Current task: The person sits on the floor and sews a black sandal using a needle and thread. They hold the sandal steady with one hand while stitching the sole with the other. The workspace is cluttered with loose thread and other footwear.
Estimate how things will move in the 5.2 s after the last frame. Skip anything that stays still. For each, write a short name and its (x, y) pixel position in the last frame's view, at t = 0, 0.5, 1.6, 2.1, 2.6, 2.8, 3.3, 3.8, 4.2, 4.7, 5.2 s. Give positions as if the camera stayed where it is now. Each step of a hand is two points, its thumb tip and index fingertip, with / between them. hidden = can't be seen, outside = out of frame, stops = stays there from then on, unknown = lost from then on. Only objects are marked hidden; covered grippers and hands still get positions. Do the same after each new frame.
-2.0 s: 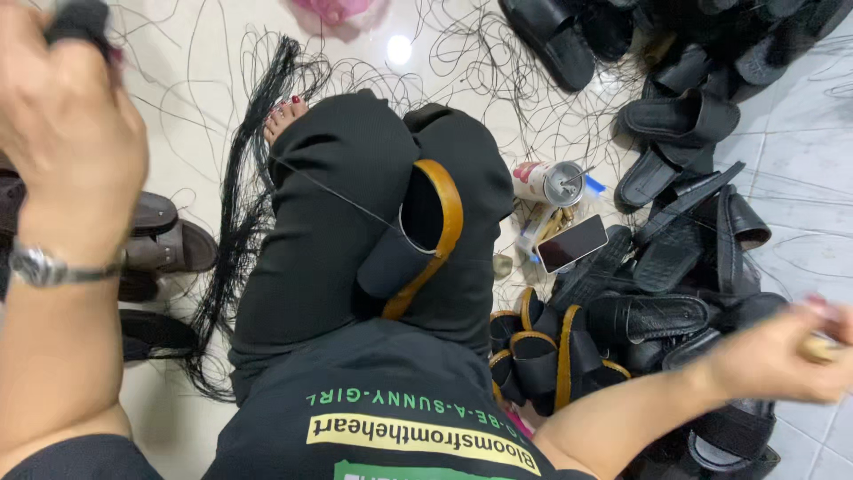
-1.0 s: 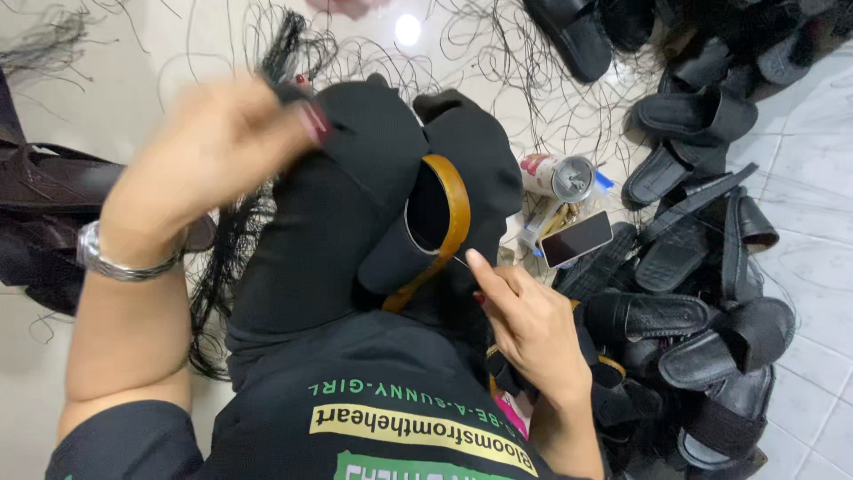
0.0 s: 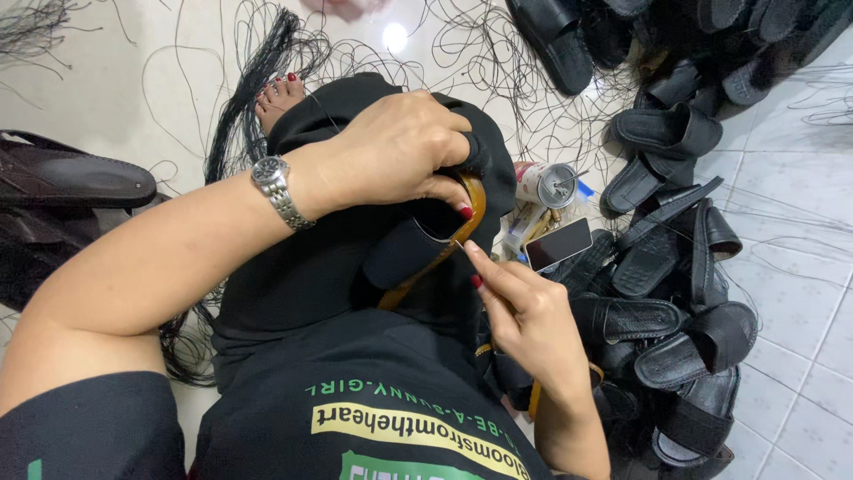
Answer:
black sandal with tan sole: (429, 240) (440, 230) (445, 224) (439, 229) (442, 230) (442, 230) (442, 230) (413, 232) (417, 226) stops
wooden-handled sewing awl: (475, 256) (470, 261) (509, 319) (527, 320) (510, 296) (504, 288) (491, 268) (450, 267) (451, 249) (466, 255) (479, 260)
black sewing thread strand: (426, 232) (426, 232) (468, 275) (465, 275) (348, 196) (420, 225) (442, 244) (412, 238) (378, 228) (342, 217) (395, 232)
left hand: (469, 214)/(427, 164) (433, 220)/(381, 190) (406, 221)/(404, 223) (404, 235)/(395, 241) (156, 87)/(125, 59) (340, 213)/(375, 158) (428, 178)/(431, 204) (378, 279)/(351, 305) (359, 300)/(342, 304) (68, 144)/(63, 116) (405, 210)/(384, 163)
right hand: (481, 285)/(466, 243) (470, 273)/(475, 249) (496, 333)/(494, 281) (509, 318)/(489, 316) (821, 317)/(806, 321) (616, 259)/(630, 226) (453, 245)/(454, 261) (442, 231)/(464, 176) (432, 235)/(451, 186) (481, 306)/(463, 265) (477, 278)/(454, 238)

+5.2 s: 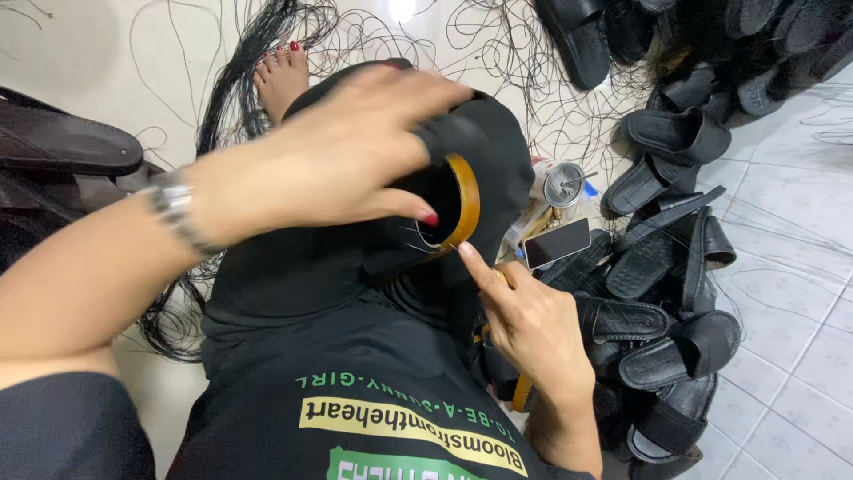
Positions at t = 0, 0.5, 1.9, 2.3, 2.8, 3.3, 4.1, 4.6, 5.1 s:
black sandal with tan sole: (437, 224) (438, 233) (457, 216) (458, 223) (459, 211) (457, 235) (470, 227) (467, 221) (445, 228)
wooden-handled sewing awl: (490, 269) (480, 256) (459, 257) (458, 266) (507, 297) (503, 319) (510, 302) (544, 293) (527, 288)
black sewing thread strand: (416, 240) (416, 240) (437, 249) (437, 261) (451, 274) (443, 284) (443, 272) (474, 267) (456, 275)
left hand: (419, 213)/(400, 161) (482, 220)/(458, 173) (408, 280)/(426, 275) (423, 256)/(388, 255) (431, 272)/(447, 213) (427, 265)/(447, 204) (431, 263)/(451, 205) (398, 251)/(426, 187) (293, 179)/(270, 162)
right hand: (486, 287)/(467, 246) (479, 289)/(472, 240) (464, 284)/(463, 253) (467, 297)/(461, 263) (467, 285)/(473, 279) (457, 319)/(468, 314) (471, 301)/(471, 304) (511, 297)/(507, 301) (630, 328)/(636, 317)

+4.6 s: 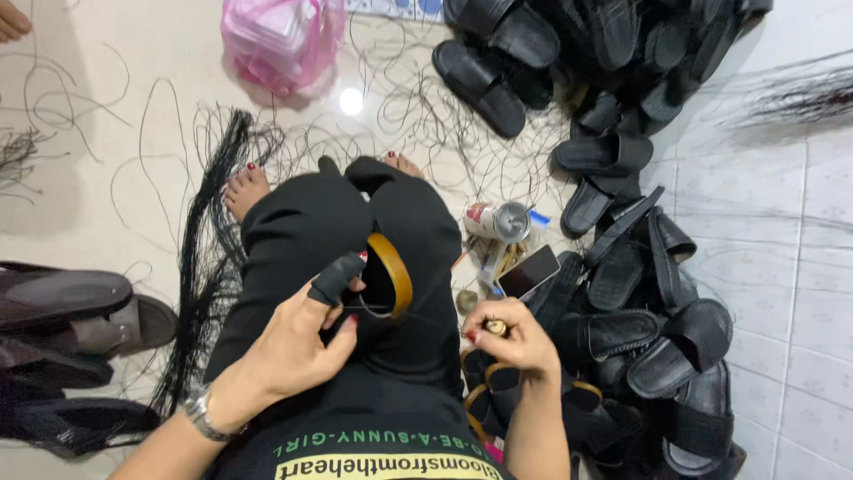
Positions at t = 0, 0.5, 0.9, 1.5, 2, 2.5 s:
black sandal with tan sole: (381, 285) (360, 296) stops
wooden-handled sewing awl: (494, 327) (478, 326) (464, 325) (446, 325) (405, 385) (405, 381)
black sewing thread strand: (429, 320) (405, 333) (341, 297) (388, 315) hidden hidden
left hand: (351, 325)/(358, 264) (240, 289)/(219, 281) (261, 281)/(250, 251) (371, 247)/(348, 286) (370, 323)/(383, 340) (244, 282)/(278, 270)
right hand: (466, 338)/(464, 343) (569, 338)/(571, 326) (585, 309)/(606, 295) (409, 314)/(411, 322) (365, 388)/(364, 384) (370, 386)/(364, 379)

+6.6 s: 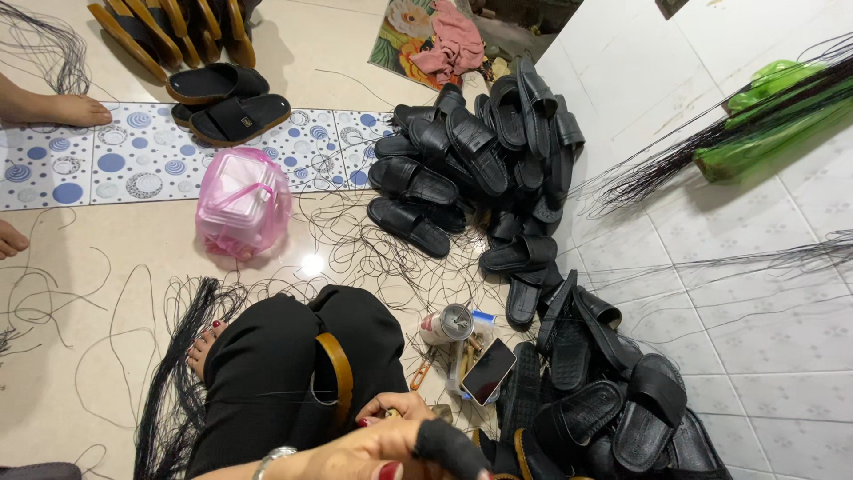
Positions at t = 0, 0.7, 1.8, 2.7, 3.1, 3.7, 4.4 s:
black sandal with tan sole: (328, 381) (328, 381) (338, 383) (357, 379) (351, 378) (350, 374) (332, 352)
wooden-handled sewing awl: (392, 416) (453, 400) (404, 388) (390, 373) (387, 375) (378, 373) (378, 384)
black sewing thread strand: (287, 395) hidden (326, 382) (326, 382) (326, 382) (326, 382) (334, 379)
left hand: (400, 467)/(480, 476) (281, 330)/(263, 302) (351, 363)/(347, 342) (381, 348)/(349, 334) (382, 354)/(348, 334) (378, 350)/(339, 338) (320, 403)/(319, 405)
right hand: (366, 420)/(362, 419) (455, 401)/(455, 394) (402, 402)/(374, 377) (408, 398)/(379, 366) (407, 403)/(383, 372) (397, 394)/(374, 369) (389, 399)/(382, 378)

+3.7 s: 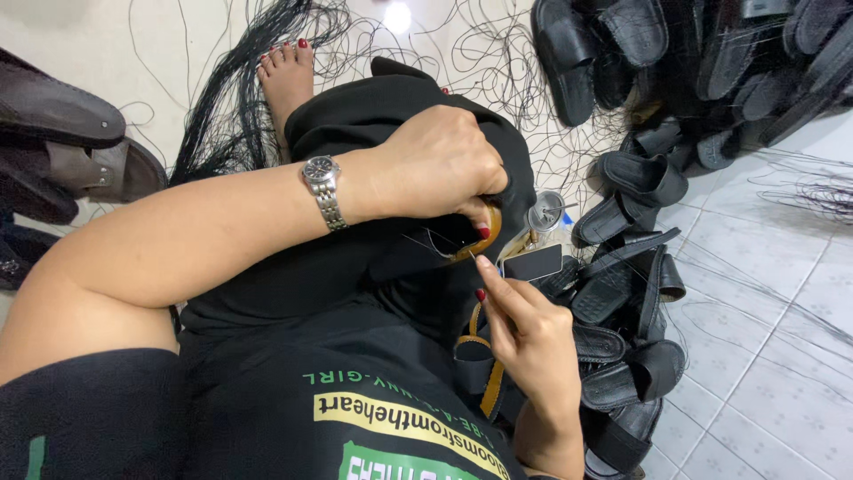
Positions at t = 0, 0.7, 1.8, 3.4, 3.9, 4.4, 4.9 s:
black sandal with tan sole: (448, 243) (465, 232) (481, 247) (501, 250) stops
wooden-handled sewing awl: (480, 264) (473, 274) (516, 320) (751, 442) (494, 298) (498, 349) (453, 313)
black sewing thread strand: (424, 243) (450, 263) (469, 282) (354, 209) (461, 276) (467, 296) (391, 239)
left hand: (484, 228)/(455, 190) (425, 289)/(420, 287) (439, 271)/(461, 228) unknown
right hand: (485, 297)/(481, 260) (475, 298)/(481, 273) (473, 304)/(485, 289) (748, 404)/(761, 418) (455, 273)/(458, 277) (446, 323)/(444, 324) (454, 295)/(453, 275)

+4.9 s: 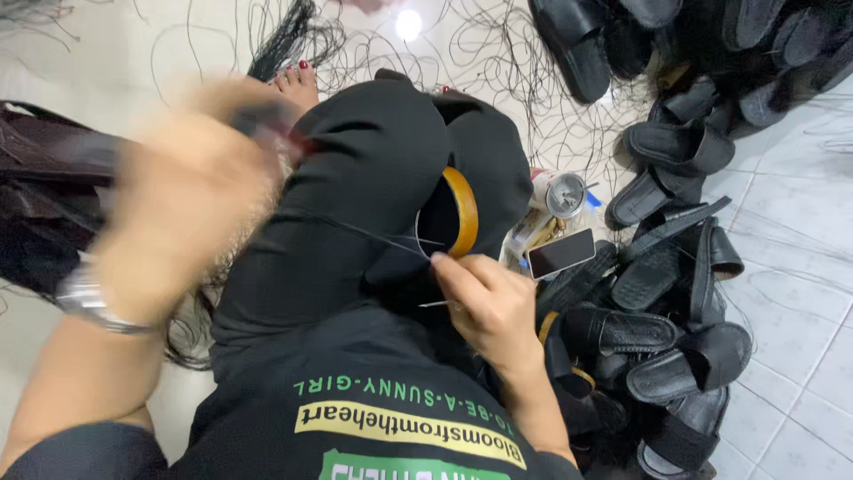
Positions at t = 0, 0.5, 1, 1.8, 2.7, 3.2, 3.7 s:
black sandal with tan sole: (435, 227) (449, 225) (450, 230) (437, 238) (444, 241) (449, 245) (447, 230)
wooden-handled sewing awl: (448, 303) (485, 318) (506, 299) (506, 274) (495, 259) (481, 259) (480, 260)
black sewing thread strand: (367, 232) (437, 257) (436, 259) (405, 244) (405, 244) (405, 244) (419, 222)
left hand: (264, 137)/(266, 127) (434, 236)/(407, 237) (432, 211)/(395, 221) (461, 220)/(443, 195) (484, 221)/(457, 183) (472, 234)/(437, 201) (406, 294)/(427, 270)
right hand: (450, 284)/(442, 263) (458, 303)/(453, 282) (493, 301)/(493, 270) (498, 282)/(477, 250) (500, 288)/(486, 251) (478, 283)/(476, 250) (491, 288)/(488, 262)

